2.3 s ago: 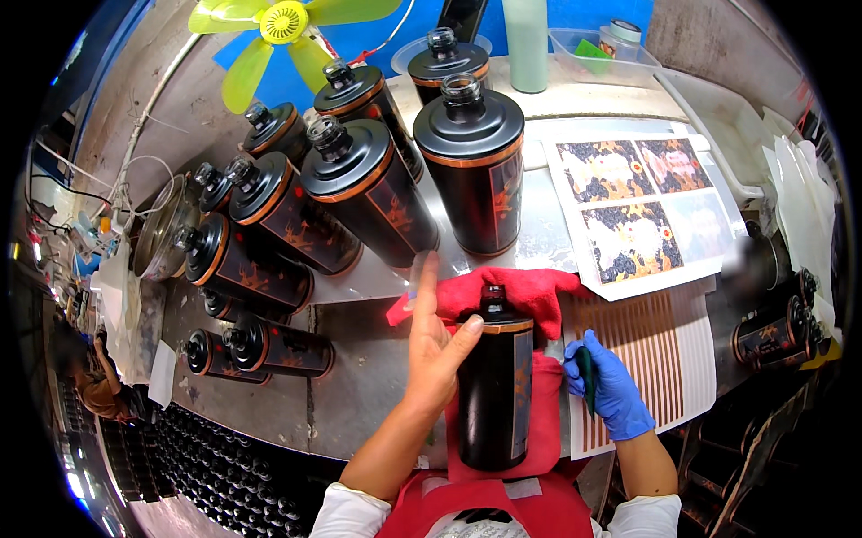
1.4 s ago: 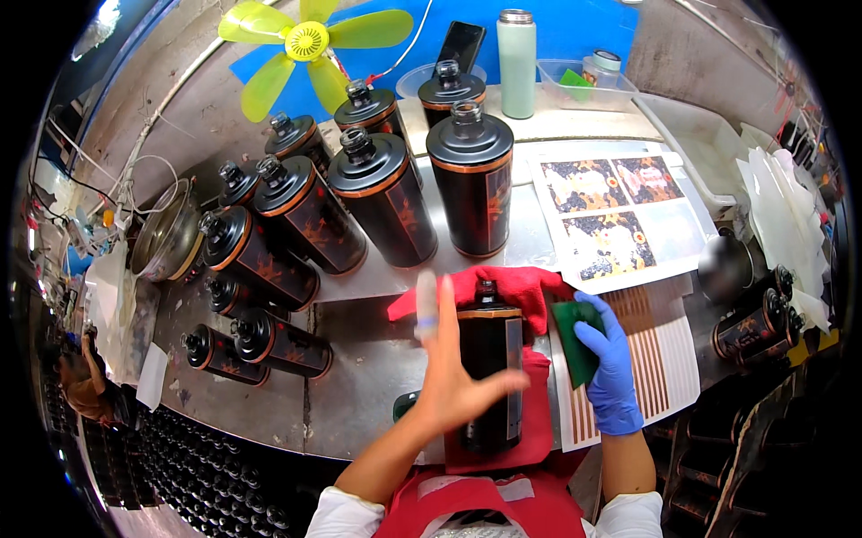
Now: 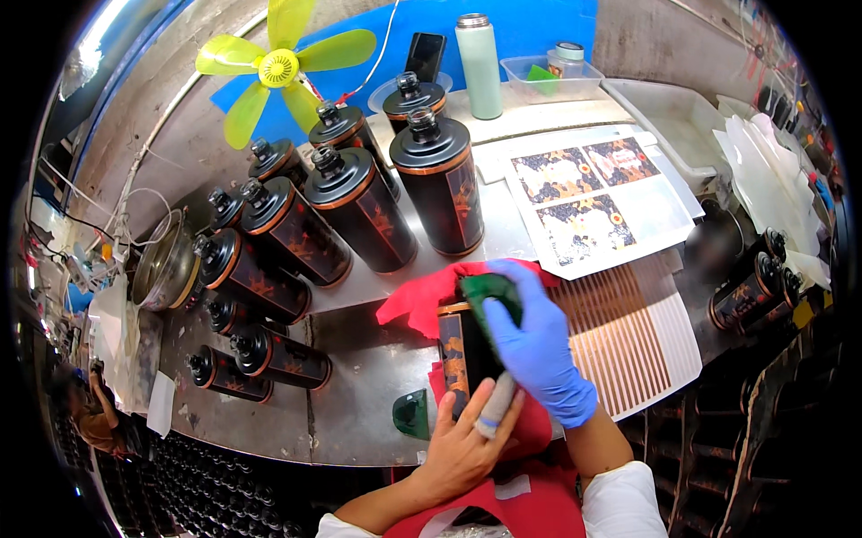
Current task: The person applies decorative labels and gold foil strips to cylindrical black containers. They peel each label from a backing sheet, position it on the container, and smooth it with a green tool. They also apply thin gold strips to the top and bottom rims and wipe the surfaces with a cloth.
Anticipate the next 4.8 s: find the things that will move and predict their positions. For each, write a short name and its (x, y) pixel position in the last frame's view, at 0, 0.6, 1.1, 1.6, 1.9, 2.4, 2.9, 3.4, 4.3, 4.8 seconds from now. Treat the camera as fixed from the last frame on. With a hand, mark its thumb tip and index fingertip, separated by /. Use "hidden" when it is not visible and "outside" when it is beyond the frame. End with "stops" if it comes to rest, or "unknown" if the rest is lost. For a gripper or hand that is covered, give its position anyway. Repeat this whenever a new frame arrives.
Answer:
green squeegee card: (490, 304) (488, 311) (498, 315) (544, 331) (538, 373) (542, 383) (539, 385) (556, 392) (664, 417) (681, 437)
left hand: (509, 442)/(509, 399) (511, 440)/(490, 383) (505, 446)/(471, 379) (454, 396)/(417, 351) (466, 320)/(423, 276) (456, 306)/(426, 266) (475, 332)/(425, 276) (496, 367)/(490, 309) (478, 428)/(452, 380) (492, 432)/(455, 380)
right hand: (502, 302)/(508, 269) (495, 309)/(501, 278) (503, 313)/(510, 282) (545, 323)/(548, 293) (538, 366)/(536, 337) (541, 378)/(540, 351) (540, 379)/(538, 351) (556, 382)/(559, 357) (677, 377)/(670, 385) (692, 390)/(691, 390)

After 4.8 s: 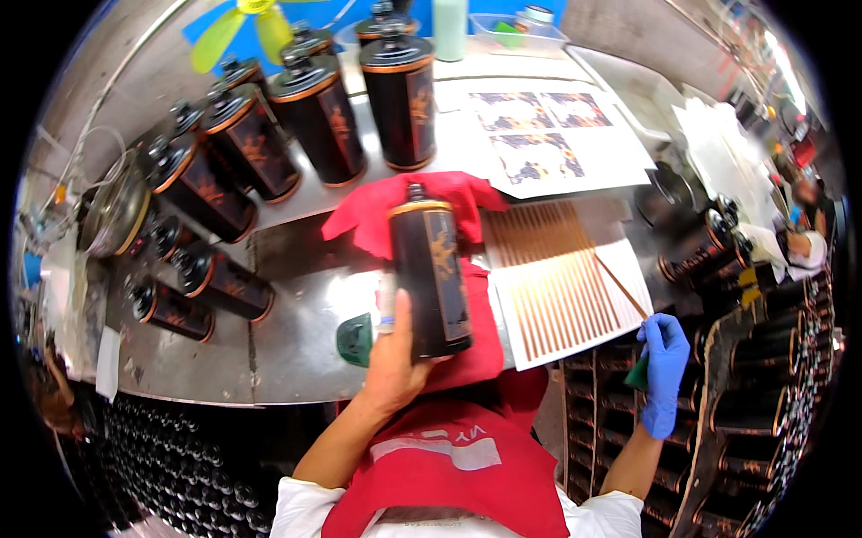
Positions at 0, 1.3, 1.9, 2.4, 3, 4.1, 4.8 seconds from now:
green squeegee card: (638, 373) (612, 346) (611, 343) (602, 343) (555, 366) hidden (498, 387)
thin gold foil strip: (621, 286) (508, 337) (509, 336) (505, 342) (463, 355) (460, 363) (440, 365)
left hand: (441, 358)/(401, 295) (427, 360)/(417, 362) (430, 351)/(398, 319) (421, 353)/(395, 317) (428, 372)/(379, 294) (447, 355)/(430, 285) (457, 367)/(418, 285)
right hand: (646, 325)/(645, 325) (594, 305)/(596, 312) (592, 303)/(594, 310) (581, 306)/(583, 310) (532, 328)/(537, 328) (503, 350)/(508, 347) (466, 350)/(470, 348)

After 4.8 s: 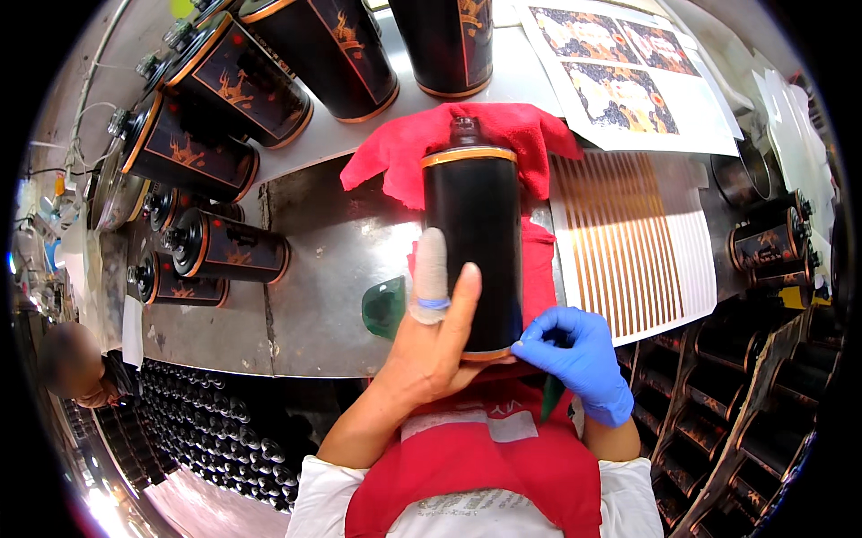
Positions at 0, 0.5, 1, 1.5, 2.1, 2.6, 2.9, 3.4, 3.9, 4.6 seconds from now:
green squeegee card: (552, 393) (555, 391) (597, 338) (571, 364) (538, 357) (536, 359) (554, 355) (544, 349) (542, 353) (623, 283)
thin gold foil strip: (488, 356) (490, 353) (484, 351) (484, 347) (470, 351) (477, 352) (473, 350) (468, 349) (472, 350) hidden
left hand: (507, 359)/(470, 261) (478, 353)/(435, 257) (514, 388)/(440, 255) (490, 340)/(472, 257) (475, 336)/(415, 251) (472, 340)/(456, 258) (463, 343)/(414, 263) (462, 339)/(408, 262) (459, 338)/(418, 267) (509, 374)/(536, 353)
right hand: (521, 342)/(526, 338) (523, 343)/(530, 336) (595, 298)/(582, 296) (560, 358)/(576, 329) (537, 349)/(551, 317) (534, 349)/(545, 317) (551, 343)/(560, 314) (548, 336)/(558, 309) (544, 339)/(556, 310) (605, 220)/(596, 231)

